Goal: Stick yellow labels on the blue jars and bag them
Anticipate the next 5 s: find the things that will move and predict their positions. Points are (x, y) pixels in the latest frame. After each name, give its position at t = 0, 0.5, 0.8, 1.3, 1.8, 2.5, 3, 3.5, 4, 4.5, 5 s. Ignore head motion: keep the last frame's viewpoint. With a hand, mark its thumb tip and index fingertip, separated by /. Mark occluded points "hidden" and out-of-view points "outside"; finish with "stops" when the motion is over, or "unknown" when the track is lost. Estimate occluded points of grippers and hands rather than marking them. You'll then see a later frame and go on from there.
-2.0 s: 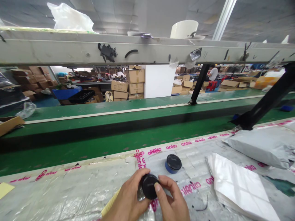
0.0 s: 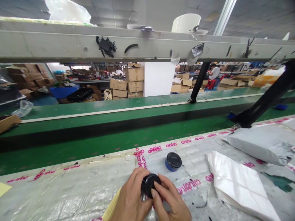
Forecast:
blue jar with black lid: (151, 185) (151, 186) (149, 185) (149, 184) (150, 184) (150, 183) (150, 183) (141, 174) stops
left hand: (149, 193)/(152, 176) (148, 193)/(152, 174) (149, 196)/(146, 164) (149, 195)/(150, 170) (149, 192)/(151, 171) (151, 189)/(151, 170) (150, 190)/(150, 170) (144, 178)/(137, 162) (139, 180)/(134, 161) (140, 182)/(137, 163) (141, 182)/(137, 163)
right hand: (155, 189)/(153, 184) (156, 191)/(153, 186) (154, 192)/(156, 182) (155, 193)/(157, 180) (156, 182)/(154, 174) (156, 181)/(154, 173) (156, 180)/(154, 173) (150, 186)/(152, 168) (145, 186)/(144, 169) (146, 184)/(145, 172) (146, 184)/(146, 170)

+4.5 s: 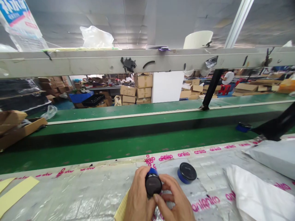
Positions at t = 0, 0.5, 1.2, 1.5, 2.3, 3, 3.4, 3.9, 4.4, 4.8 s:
left hand: (152, 190)/(150, 169) (154, 191)/(150, 170) (153, 189)/(150, 166) (140, 178)/(142, 169) (148, 181)/(146, 166) (155, 193)/(153, 169) (148, 197)/(151, 164) (148, 199)/(152, 164) (148, 201)/(153, 162) (151, 199)/(152, 161)
right hand: (159, 193)/(157, 179) (159, 193)/(159, 178) (164, 189)/(164, 178) (172, 187)/(170, 179) (189, 184)/(192, 164) (173, 182)/(168, 171) (157, 185)/(149, 179) (157, 186)/(150, 184) (160, 182)/(153, 183) (160, 182)/(152, 184)

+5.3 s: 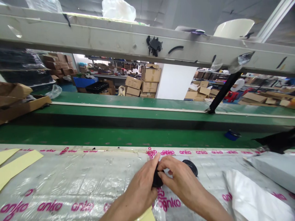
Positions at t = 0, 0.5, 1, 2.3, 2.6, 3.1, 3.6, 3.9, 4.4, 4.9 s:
right hand: (163, 173)/(159, 174) (164, 172)/(159, 176) (164, 172)/(160, 176) (167, 175)/(162, 179) (163, 175)/(156, 169) (164, 174)/(159, 177) (164, 174)/(158, 177) (164, 174)/(157, 172) (164, 175)/(159, 178) (165, 174)/(158, 175)

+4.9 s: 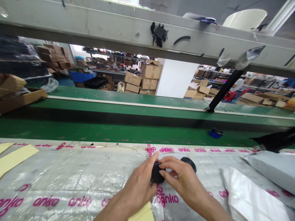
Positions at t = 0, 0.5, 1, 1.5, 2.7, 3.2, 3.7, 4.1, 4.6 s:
left hand: (150, 184)/(159, 154) (150, 187)/(163, 157) (150, 187)/(161, 157) (150, 187)/(162, 157) (151, 188)/(162, 157) (151, 188)/(162, 157) (150, 188)/(162, 157) (150, 188)/(162, 157) (158, 178)/(159, 163)
right hand: (164, 170)/(157, 171) (169, 172)/(164, 176) (168, 173)/(164, 178) (167, 171)/(164, 178) (167, 171)/(165, 178) (167, 172)/(164, 177) (167, 171)/(164, 177) (167, 172)/(164, 177) (162, 170)/(158, 165)

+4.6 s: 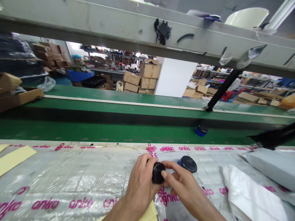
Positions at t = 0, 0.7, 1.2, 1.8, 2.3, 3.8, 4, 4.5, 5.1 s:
left hand: (160, 177)/(161, 163) (157, 178)/(162, 164) (154, 182)/(165, 161) (153, 184)/(168, 163) (154, 183)/(167, 164) (154, 182)/(167, 162) (154, 183)/(166, 163) (154, 181)/(164, 160) (157, 179)/(156, 152)
right hand: (164, 169)/(159, 165) (168, 170)/(164, 166) (170, 172)/(167, 176) (172, 171)/(169, 175) (173, 170)/(170, 175) (173, 170)/(169, 174) (173, 171)/(169, 175) (175, 173)/(171, 177) (176, 173)/(174, 177)

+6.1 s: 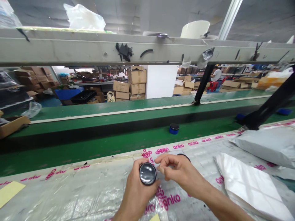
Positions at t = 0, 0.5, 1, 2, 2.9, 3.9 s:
blue jar with black lid: (147, 174) (149, 178) (147, 177) (148, 173) (140, 167) (143, 165)
left hand: (155, 181)/(147, 163) (154, 182)/(151, 167) (148, 190)/(148, 162) (154, 185)/(150, 160) (135, 158)/(148, 165) (139, 161)/(148, 159)
right hand: (161, 169)/(164, 175) (162, 169)/(161, 172) (161, 168)/(161, 171) (166, 172)/(166, 174) (153, 165)/(156, 171) (150, 164)/(154, 165)

